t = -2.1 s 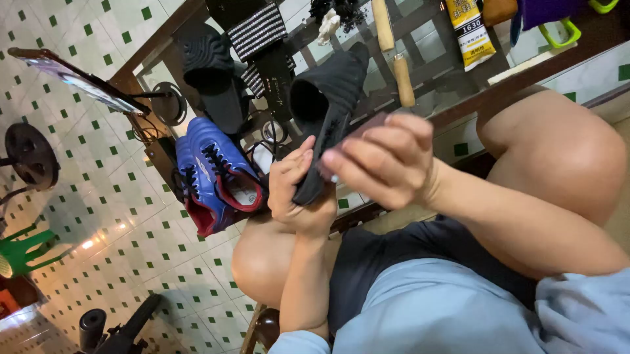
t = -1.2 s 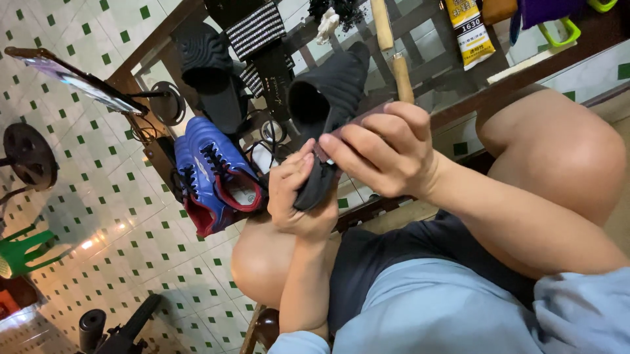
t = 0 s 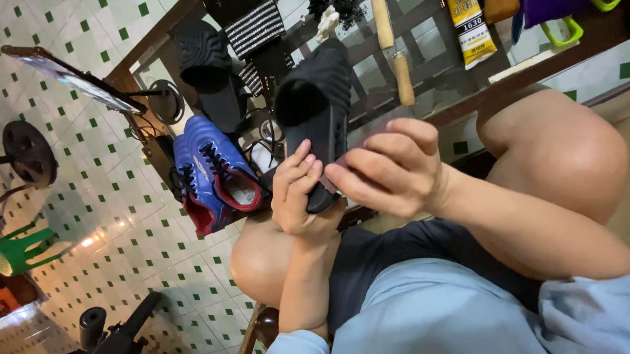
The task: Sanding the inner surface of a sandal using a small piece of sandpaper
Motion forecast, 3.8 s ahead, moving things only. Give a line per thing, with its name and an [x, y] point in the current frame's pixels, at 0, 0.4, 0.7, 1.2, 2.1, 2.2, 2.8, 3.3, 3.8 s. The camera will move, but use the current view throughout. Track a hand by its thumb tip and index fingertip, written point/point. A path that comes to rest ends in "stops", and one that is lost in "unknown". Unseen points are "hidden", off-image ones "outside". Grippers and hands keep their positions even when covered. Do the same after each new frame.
small reddish-brown sandpaper piece: [341, 164] [347, 161] [337, 161] [365, 161] [366, 160] [343, 145] [339, 143] [346, 173] [351, 172]
left hand: [327, 163]/[324, 166] [330, 172]/[327, 172] [334, 176]/[329, 174] [343, 185]/[329, 177] [337, 177]/[328, 172] [336, 174]/[331, 175] [332, 170]/[332, 175] [339, 173]/[330, 169] [337, 178]/[330, 175]
right hand: [330, 168]/[332, 177] [334, 181]/[336, 173] [340, 150]/[340, 149] [362, 204]/[338, 184] [335, 193]/[339, 180] [339, 138]/[343, 133] [336, 132]/[343, 131] [335, 191]/[341, 178] [340, 195]/[340, 181]

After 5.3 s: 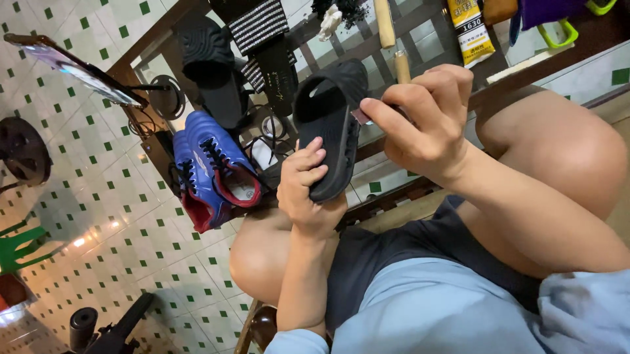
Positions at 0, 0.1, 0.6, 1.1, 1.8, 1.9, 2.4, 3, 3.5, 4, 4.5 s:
black ridged slide sandal: [327, 126] [322, 126] [323, 122] [327, 130] [331, 134] [328, 132] [331, 155] [344, 186] [323, 170] [334, 113] [343, 109]
small reddish-brown sandpaper piece: [361, 115] [355, 145] [347, 134] [345, 122] [362, 163] [363, 163] [359, 127] [334, 136] [347, 140] [341, 157] [334, 145]
left hand: [335, 169]/[325, 172] [329, 172]/[324, 172] [338, 176]/[335, 173] [341, 183]/[337, 180] [352, 162]/[320, 129] [337, 155]/[318, 130] [310, 151]/[286, 138] [306, 166]/[294, 146] [291, 169]/[262, 164] [322, 167]/[293, 158] [332, 163]/[305, 157]
right hand: [369, 104]/[364, 106] [348, 135]/[360, 127] [338, 128]/[352, 123] [344, 106]/[350, 110] [367, 163]/[358, 167] [368, 163]/[361, 169] [364, 118]/[354, 124] [332, 151]/[316, 147] [339, 138]/[340, 132] [334, 174]/[325, 173] [344, 134]/[337, 136]

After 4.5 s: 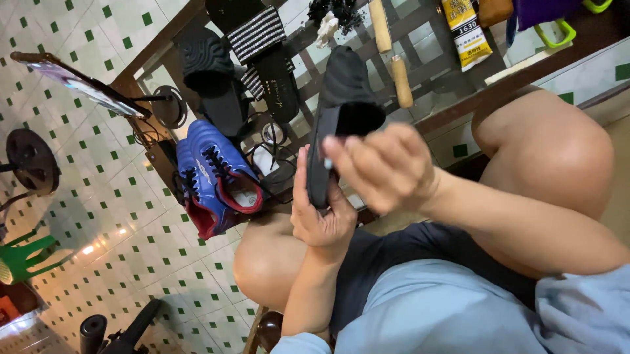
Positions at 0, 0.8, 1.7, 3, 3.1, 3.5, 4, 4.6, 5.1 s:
black ridged slide sandal: [337, 118] [336, 117] [332, 124] [326, 119] [328, 121] [326, 120] [321, 123] [329, 123] [323, 122]
small reddish-brown sandpaper piece: [328, 154] [333, 148] [338, 117] [338, 134] [332, 155] [334, 122] [330, 122] [328, 165] [338, 121]
left hand: [328, 171]/[300, 166] [331, 175]/[305, 167] [332, 169]/[311, 164] [321, 173]/[294, 164] [325, 169]/[297, 164] [332, 178]/[306, 170] [320, 172]/[304, 164] [322, 168]/[310, 165] [319, 176]/[317, 172]
right hand: [337, 143]/[331, 145] [338, 136]/[339, 141] [351, 108]/[342, 113] [349, 139]/[346, 134] [341, 174]/[331, 160] [340, 129]/[335, 117] [352, 135]/[332, 123] [342, 179]/[326, 174] [360, 131]/[344, 118]

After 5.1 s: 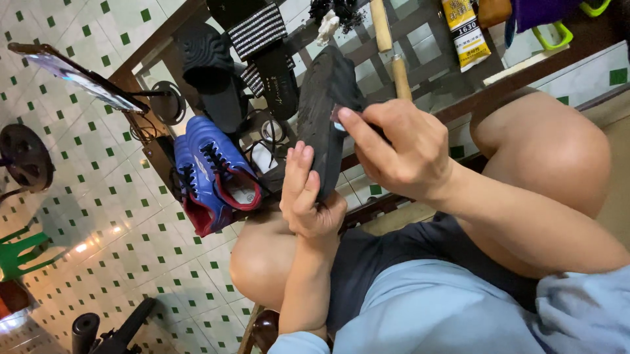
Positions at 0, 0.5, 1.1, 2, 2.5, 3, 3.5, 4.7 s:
black ridged slide sandal: [323, 118] [318, 118] [325, 115] [327, 117] [322, 123] [312, 131] [313, 128] [332, 138]
small reddish-brown sandpaper piece: [339, 117] [339, 114] [324, 170] [323, 158] [327, 126] [323, 113] [327, 114] [335, 135]
left hand: [318, 172]/[317, 168] [318, 187]/[330, 185] [315, 168]/[304, 176] [312, 163]/[300, 173] [323, 164]/[306, 169] [315, 167]/[301, 171] [317, 165]/[299, 171] [325, 169]/[312, 171]
right hand: [361, 127]/[344, 114] [348, 121]/[339, 111] [340, 182]/[317, 177] [337, 167]/[313, 160] [342, 134]/[330, 126] [340, 133]/[321, 114] [341, 126]/[328, 112] [359, 146]/[337, 135]

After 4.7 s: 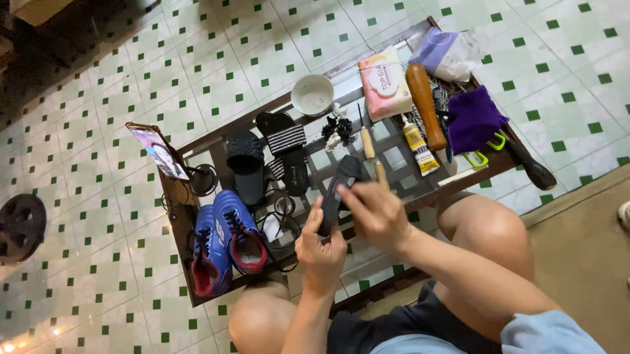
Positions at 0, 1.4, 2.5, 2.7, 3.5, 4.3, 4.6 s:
small reddish-brown sandpaper piece: [340, 192] [334, 202] [333, 195] [337, 180] [380, 165] [363, 201] [371, 191]
left hand: [331, 213]/[323, 211] [331, 209]/[320, 210] [329, 206]/[311, 209] [329, 208]/[311, 210] [299, 210]/[285, 203] [301, 198]/[279, 201] [281, 206]/[265, 203]
right hand: [355, 200]/[341, 192] [347, 207]/[331, 198] [344, 196]/[335, 194] [348, 186]/[336, 179] [360, 182]/[371, 149] [338, 214]/[366, 173] [345, 202]/[371, 165]

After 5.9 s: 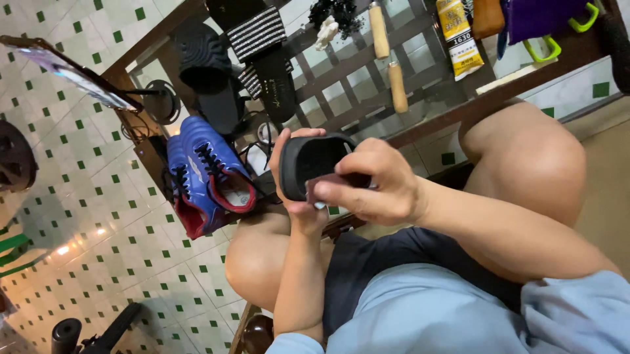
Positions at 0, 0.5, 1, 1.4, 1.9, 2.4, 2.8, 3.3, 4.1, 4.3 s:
black ridged slide sandal: [315, 163] [317, 158] [316, 159] [316, 161] [320, 181] [314, 182] [311, 185] [324, 164] [332, 188] [331, 182]
small reddish-brown sandpaper piece: [325, 184] [314, 176] [316, 176] [316, 178] [319, 144] [315, 139] [312, 140] [317, 179] [315, 164] [325, 127]
left hand: [291, 218]/[285, 129] [285, 204]/[303, 129] [290, 201]/[307, 129] [292, 202]/[309, 129] [302, 216]/[302, 139] [294, 232]/[283, 151] [299, 239]/[279, 162] [284, 185]/[318, 126] [288, 173]/[319, 124] [284, 176]/[309, 123]
right hand: [335, 197]/[320, 190] [338, 184]/[311, 170] [331, 180]/[308, 169] [332, 176]/[312, 172] [335, 156]/[321, 140] [326, 155]/[316, 135] [329, 157]/[315, 138] [327, 165]/[312, 174] [332, 158]/[312, 157] [344, 128]/[324, 120]

